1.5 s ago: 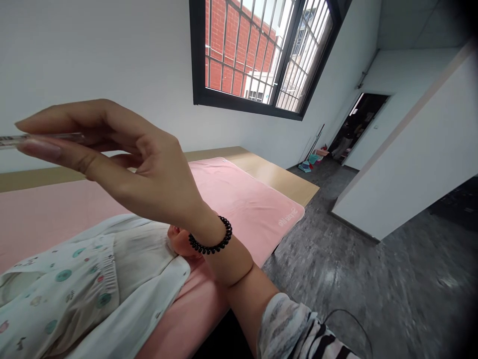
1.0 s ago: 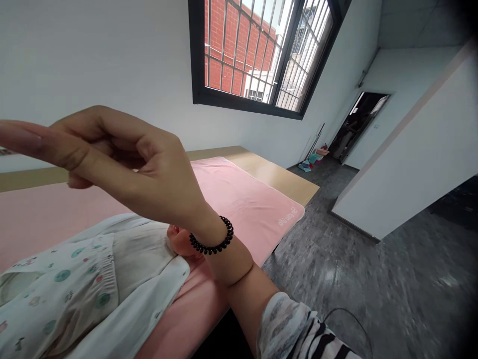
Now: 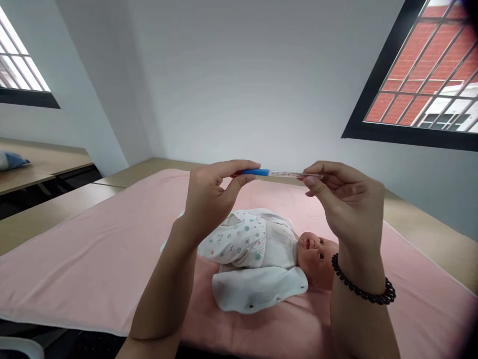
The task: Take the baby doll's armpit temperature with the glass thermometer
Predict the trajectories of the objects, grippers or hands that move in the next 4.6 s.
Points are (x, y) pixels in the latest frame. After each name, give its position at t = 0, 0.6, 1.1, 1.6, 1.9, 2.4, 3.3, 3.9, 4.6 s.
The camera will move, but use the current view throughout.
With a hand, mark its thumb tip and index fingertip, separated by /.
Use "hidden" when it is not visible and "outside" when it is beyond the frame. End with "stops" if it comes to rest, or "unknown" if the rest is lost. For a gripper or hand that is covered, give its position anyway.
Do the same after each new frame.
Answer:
glass thermometer with blue end: (276, 174) (274, 173) (272, 172) (261, 164) (249, 169) (245, 176) (251, 165) (249, 161) (247, 160)
left hand: (253, 174)/(261, 170) (255, 174)/(260, 172) (252, 173)/(257, 167) (252, 158)/(252, 145) (238, 146)/(242, 150) (236, 145)/(241, 151) (235, 147)/(244, 149) (221, 139)/(230, 143) (220, 137)/(227, 140)
right hand: (305, 177)/(306, 172) (305, 179)/(308, 174) (302, 179)/(306, 172) (283, 181)/(286, 178) (262, 196)/(266, 190) (253, 205)/(256, 194) (269, 193)/(273, 191) (276, 192)/(282, 185) (275, 193)/(281, 185)

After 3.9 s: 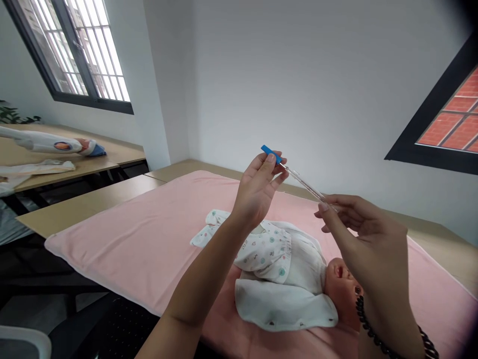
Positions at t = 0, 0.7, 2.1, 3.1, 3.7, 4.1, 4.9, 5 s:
glass thermometer with blue end: (294, 175) (292, 174) (301, 179) (311, 203) (333, 222) (327, 236) stops
white patterned baby jacket: (285, 301) (285, 301) (285, 301) (285, 301) (285, 301) (278, 296) (286, 272) (286, 275)
left hand: (274, 152)/(279, 156) (272, 151)/(275, 154) (294, 164)/(297, 164) (294, 204)/(281, 208) (288, 323)/(285, 303) (294, 318)/(296, 316) (281, 242)/(282, 246) (275, 248)/(279, 247)
right hand: (320, 208)/(324, 202) (319, 209)/(324, 202) (319, 210)/(321, 201) (359, 199)/(341, 226) (344, 226)/(344, 226) (336, 243)/(325, 233) (339, 267)/(317, 248) (334, 267)/(312, 250)

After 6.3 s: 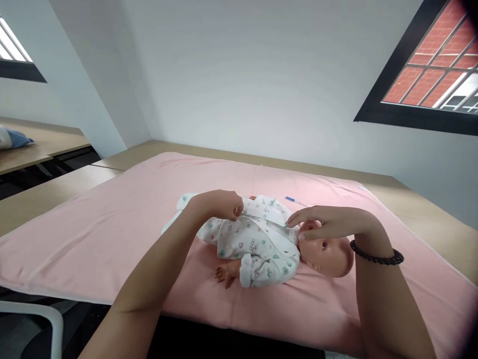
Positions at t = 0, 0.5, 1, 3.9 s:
white patterned baby jacket: (261, 240) (259, 238) (256, 237) (258, 250)
left hand: (232, 219)/(235, 221) (235, 224)/(235, 220) (229, 215)/(228, 215) (284, 230)/(274, 231)
right hand: (303, 237)/(288, 229) (283, 252)/(291, 241) (303, 227)/(304, 227) (283, 226)/(286, 228)

